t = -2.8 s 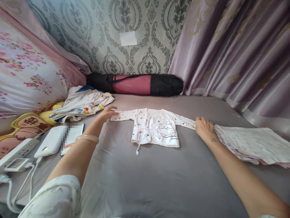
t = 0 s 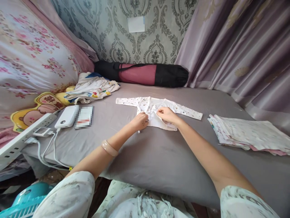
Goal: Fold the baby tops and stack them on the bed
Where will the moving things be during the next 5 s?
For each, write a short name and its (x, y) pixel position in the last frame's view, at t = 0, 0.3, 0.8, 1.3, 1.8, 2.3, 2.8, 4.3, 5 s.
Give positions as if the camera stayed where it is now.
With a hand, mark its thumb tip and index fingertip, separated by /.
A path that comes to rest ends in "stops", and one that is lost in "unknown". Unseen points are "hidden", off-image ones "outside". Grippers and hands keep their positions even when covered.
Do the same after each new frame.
left hand: (147, 122)/(147, 123) (154, 115)/(153, 120) (161, 128)/(157, 125) (138, 115)/(136, 117) (138, 119)/(136, 115) (152, 119)/(155, 121) (148, 117)/(151, 119) (163, 118)/(164, 118) (153, 112)/(149, 114)
right hand: (158, 114)/(157, 115) (157, 111)/(156, 112) (154, 115)/(154, 117) (174, 116)/(175, 121) (172, 127)/(180, 130) (164, 128)/(163, 128) (173, 119)/(170, 122) (171, 106)/(170, 102) (164, 104)/(164, 100)

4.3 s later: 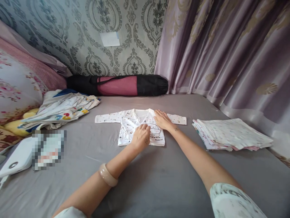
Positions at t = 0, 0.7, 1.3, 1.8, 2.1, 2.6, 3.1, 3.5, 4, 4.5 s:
left hand: (149, 132)/(150, 132) (137, 126)/(134, 128) (134, 116)/(138, 117) (135, 115)/(138, 113) (137, 118)/(137, 118) (138, 115)/(138, 117) (133, 122)/(134, 122) (135, 134)/(136, 127) (122, 139)/(117, 141) (119, 138)/(116, 139)
right hand: (155, 116)/(154, 112) (148, 115)/(149, 111) (141, 118)/(140, 118) (143, 115)/(141, 116) (141, 118)/(141, 118) (137, 121)/(139, 118) (145, 122)/(142, 118) (137, 132)/(138, 124) (137, 143)/(135, 132) (145, 132)/(146, 123)

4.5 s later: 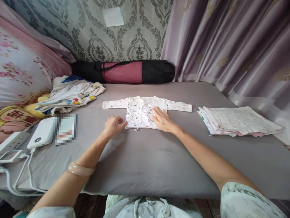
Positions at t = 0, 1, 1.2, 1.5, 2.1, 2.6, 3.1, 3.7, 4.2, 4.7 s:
left hand: (126, 122)/(124, 123) (150, 116)/(148, 110) (150, 116)/(148, 109) (150, 116)/(147, 110) (150, 118)/(147, 110) (150, 118)/(146, 110) (158, 106)/(160, 104) (168, 105)/(166, 101) stops
right hand: (151, 116)/(151, 109) (136, 102)/(136, 101) (135, 100)/(135, 98) (136, 97)/(136, 95) (149, 100)/(154, 96) (158, 96)/(160, 93) (177, 103)/(175, 100) (185, 105)/(186, 103) (189, 101)/(188, 100) (188, 103)/(187, 102)

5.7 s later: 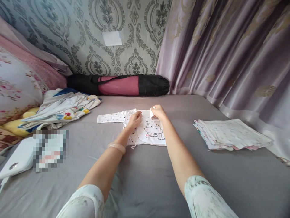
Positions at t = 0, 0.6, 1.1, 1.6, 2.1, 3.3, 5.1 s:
left hand: (140, 115)/(142, 113) (143, 117)/(144, 114) (141, 116)/(142, 114) (141, 116)/(141, 113) (145, 118)/(141, 113) (138, 131)/(135, 124) (101, 114)/(99, 115)
right hand: (149, 108)/(148, 110) (161, 108)/(158, 107) (151, 117)/(154, 112) (152, 116)/(154, 111) (154, 117)/(158, 112) (136, 118)/(139, 114) (123, 117)/(125, 112)

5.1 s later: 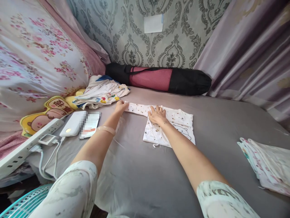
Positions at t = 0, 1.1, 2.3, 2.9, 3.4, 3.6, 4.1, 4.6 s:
left hand: (129, 105)/(127, 105) (162, 98)/(158, 100) (155, 113)/(156, 109) (165, 117)/(165, 111) (166, 117)/(165, 110) (166, 117)/(164, 110) (166, 116)/(159, 109) (164, 115)/(156, 108)
right hand: (149, 112)/(151, 107) (173, 112)/(169, 111) (179, 118)/(179, 116) (167, 119)/(167, 112) (171, 117)/(172, 112) (171, 117)/(172, 112) (175, 117)/(179, 112) (181, 117)/(189, 115)

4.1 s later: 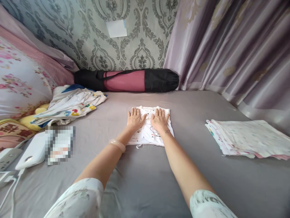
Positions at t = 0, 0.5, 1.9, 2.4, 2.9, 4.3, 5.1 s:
white printed baby top: (148, 126) (148, 126) (147, 127) (150, 126) (149, 127) (150, 119) (152, 114)
left hand: (145, 115)/(138, 109) (144, 114)/(136, 109) (143, 115)/(140, 109) (146, 125)/(147, 117) (132, 148)/(131, 144) (129, 118)/(132, 115) (134, 109)/(135, 107)
right hand: (153, 114)/(157, 109) (159, 113)/(166, 110) (145, 115)/(145, 109) (157, 120)/(155, 113) (169, 149)/(163, 145) (172, 119)/(168, 115) (169, 111)/(168, 110)

